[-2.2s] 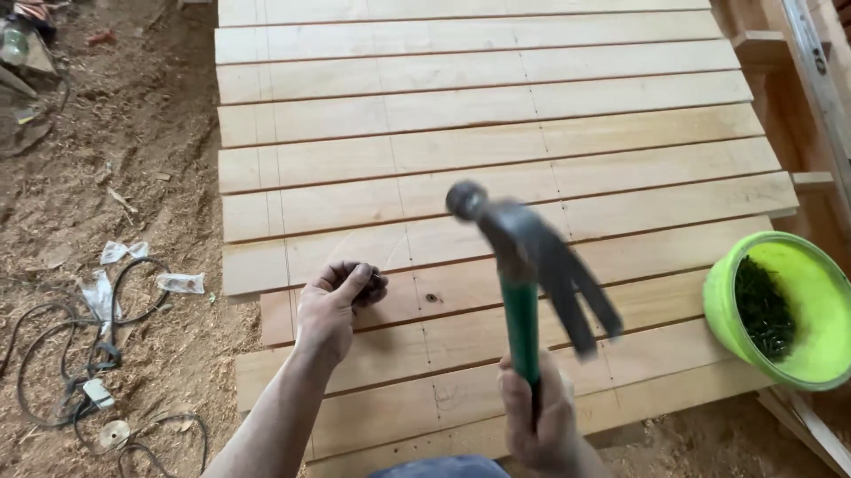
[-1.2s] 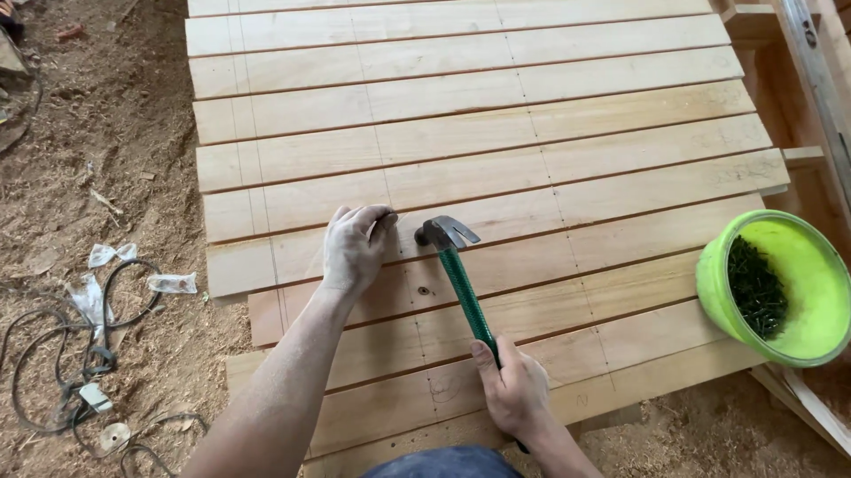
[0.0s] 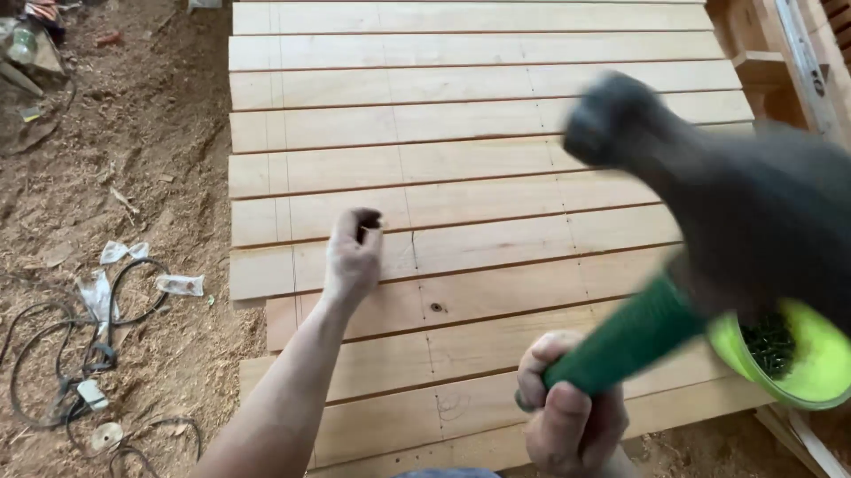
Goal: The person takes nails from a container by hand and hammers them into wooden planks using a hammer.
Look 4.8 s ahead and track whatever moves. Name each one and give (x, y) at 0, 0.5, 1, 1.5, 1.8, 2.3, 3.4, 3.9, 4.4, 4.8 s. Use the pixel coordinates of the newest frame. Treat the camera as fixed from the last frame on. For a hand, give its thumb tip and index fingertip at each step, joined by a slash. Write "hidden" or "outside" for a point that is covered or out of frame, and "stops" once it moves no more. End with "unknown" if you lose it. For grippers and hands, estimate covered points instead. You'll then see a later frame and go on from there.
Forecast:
claw hammer with green handle: (658, 316) (635, 289) (522, 189) (462, 245) (435, 222) (441, 272) (434, 287) (454, 167) (462, 166) (489, 240)
left hand: (375, 225)/(376, 212) (343, 233)/(346, 221) (348, 240)/(350, 223) (353, 241)/(355, 232) (352, 238)/(355, 229) (350, 236)/(352, 228) (356, 238)/(357, 231) (354, 231)/(356, 222) stops
right hand: (564, 372)/(539, 338) (546, 358)/(528, 329) (519, 297)/(511, 293) (468, 298)/(474, 263) (442, 245)/(440, 193) (463, 291)/(443, 252) (437, 340)/(448, 284) (470, 208)/(480, 169) (491, 207)/(495, 175) (487, 295)/(501, 278)

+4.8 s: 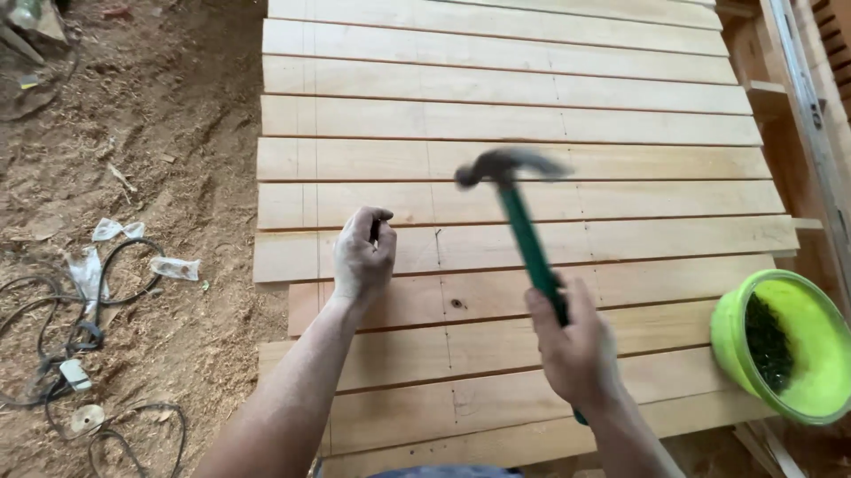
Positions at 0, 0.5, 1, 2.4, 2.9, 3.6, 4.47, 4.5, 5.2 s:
claw hammer with green handle: (527, 243) (495, 268) (474, 277) (485, 275) (488, 277) (493, 278) stops
small dark nail: hidden hidden hidden hidden hidden (425, 254) (431, 224) stops
left hand: (384, 223)/(386, 216) (384, 223)/(383, 215) (382, 224)/(382, 216) (390, 231)/(388, 224) (394, 260)/(402, 239) (416, 247)/(416, 235) (430, 216)/(428, 212) stops
right hand: (523, 296)/(534, 282) (507, 322)/(511, 313) (498, 325)/(505, 324) (491, 320)/(503, 329) (497, 321)/(506, 325) (501, 321)/(504, 323) stops

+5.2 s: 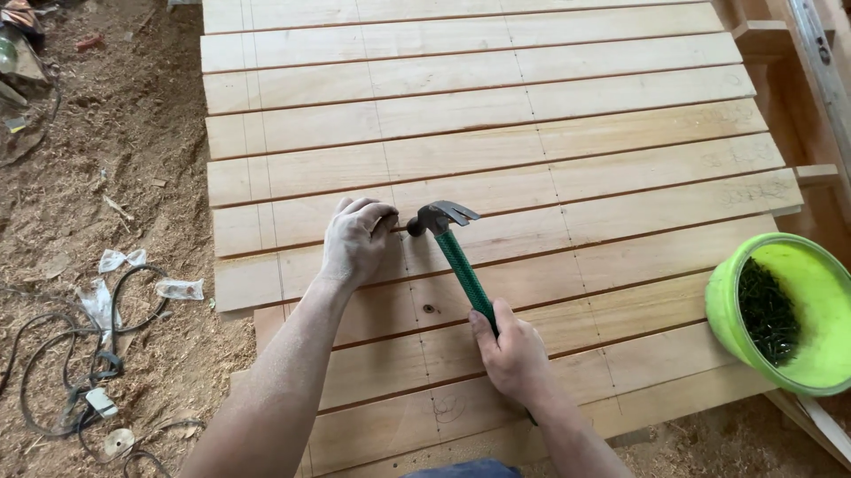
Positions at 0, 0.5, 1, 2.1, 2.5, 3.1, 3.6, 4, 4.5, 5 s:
claw hammer with green handle: (461, 267) (452, 256) (550, 297) (545, 321) (526, 267) (534, 292) (448, 259) (452, 258) (452, 256) (451, 221)
small dark nail: hidden hidden hidden hidden hidden hidden (363, 210) (394, 196) stops
left hand: (393, 218)/(392, 213) (395, 220)/(395, 214) (361, 209)/(367, 194) (330, 215)/(332, 199) (336, 210)/(336, 196) (341, 216)/(339, 204) (355, 200)/(353, 198) (394, 188)/(387, 188) (391, 188)/(388, 186) (399, 197)/(391, 195)
right hand: (473, 312)/(482, 318) (463, 312)/(465, 297) (509, 351)/(506, 318) (517, 360)/(507, 326) (499, 333)/(485, 308) (503, 344)/(500, 320) (458, 303)/(474, 318) (461, 302)/(476, 317) (461, 300)/(478, 319) (461, 282)/(466, 278)

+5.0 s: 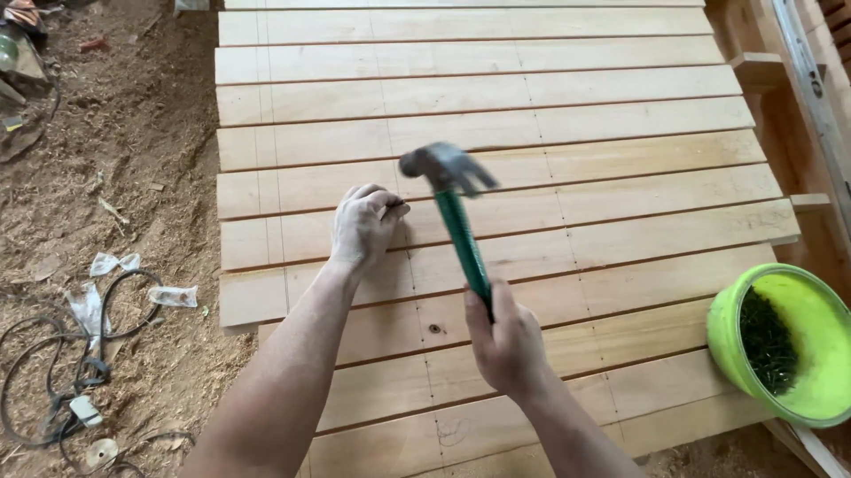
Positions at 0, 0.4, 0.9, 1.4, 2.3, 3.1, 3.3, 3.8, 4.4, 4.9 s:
claw hammer with green handle: (460, 232) (573, 195) (528, 178) (469, 252) (630, 265) (441, 224) (547, 207) (452, 233) (473, 243) (471, 241)
small dark nail: hidden hidden hidden hidden hidden hidden hidden (343, 238) (396, 183) (398, 185)
left hand: (407, 207)/(399, 205) (360, 199)/(361, 183) (336, 230)/(326, 199) (338, 240)/(334, 224) (334, 235)/(340, 240) (341, 238)/(343, 238) (342, 237)/(343, 235) (345, 240)/(345, 237) (398, 182)/(395, 183) (397, 184)/(395, 183)
right hand: (469, 293)/(473, 290) (534, 299)/(521, 269) (514, 285)/(506, 261) (475, 309)/(484, 320) (518, 302)/(520, 285) (453, 294)/(462, 291) (498, 291)/(491, 269) (465, 289)/(471, 287) (474, 293)/(479, 306) (473, 291)/(480, 298)

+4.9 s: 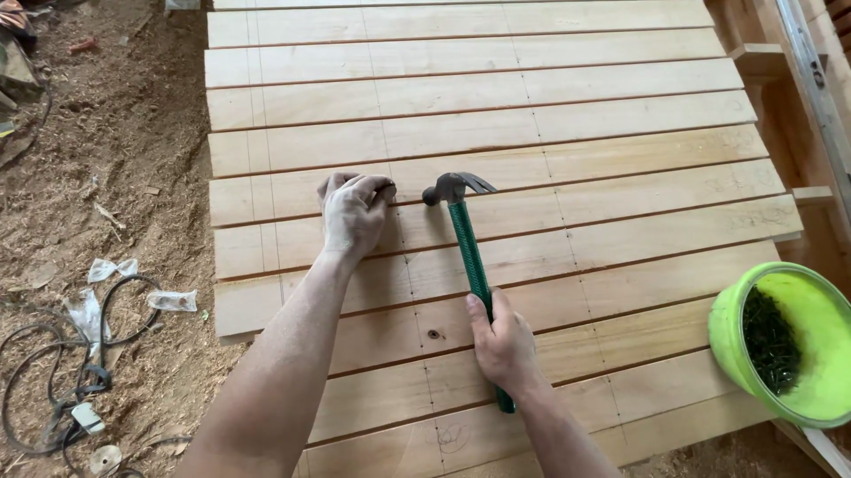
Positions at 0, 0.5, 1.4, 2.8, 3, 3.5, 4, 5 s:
claw hammer with green handle: (468, 246) (459, 230) (438, 229) (496, 234) (446, 224) (443, 243) (499, 318) (499, 318)
left hand: (393, 189)/(391, 188) (395, 192)/(392, 190) (380, 218)/(362, 179) (382, 222)/(362, 184) (380, 225)/(361, 187) (381, 222)/(362, 183) (369, 238)/(349, 197) (359, 267)/(345, 228)
right hand: (471, 297)/(478, 303) (468, 296)/(467, 298) (454, 286)/(463, 294) (487, 297)/(481, 284) (455, 273)/(465, 285) (454, 288)/(466, 294) (612, 341)/(614, 341) (728, 316)/(746, 307)

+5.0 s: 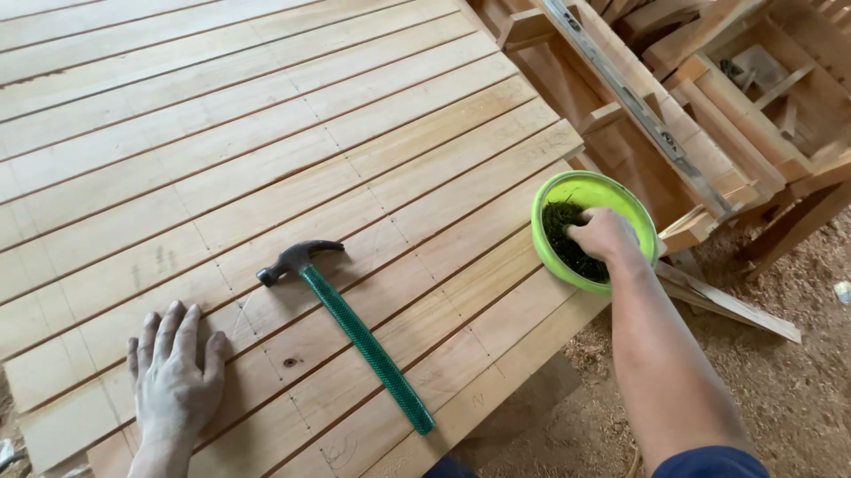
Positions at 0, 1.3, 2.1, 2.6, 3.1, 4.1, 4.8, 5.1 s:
claw hammer with green handle: (348, 323) (348, 323) (348, 323) (348, 323) (348, 323) (350, 303) (358, 294) (354, 291)
handful of dark nails: hidden (504, 278) (354, 389) (365, 402) (344, 412) (229, 297) hidden hidden
small dark nail: hidden hidden hidden hidden (366, 371) (260, 284) (211, 210) (211, 210)
left hand: (220, 336)/(191, 306) (308, 319)/(328, 299) (334, 359)/(364, 364) (345, 375)/(372, 373) (334, 377)/(343, 396) (253, 282)/(258, 279) (205, 208)/(202, 205) (203, 208)/(202, 205)
right hand: (567, 230)/(578, 217) (516, 274)/(510, 272) (352, 389)/(355, 375) (377, 400)/(383, 391) (381, 378)/(382, 378) (387, 350)/(402, 304) (393, 355)/(393, 346) (389, 353)/(390, 345)

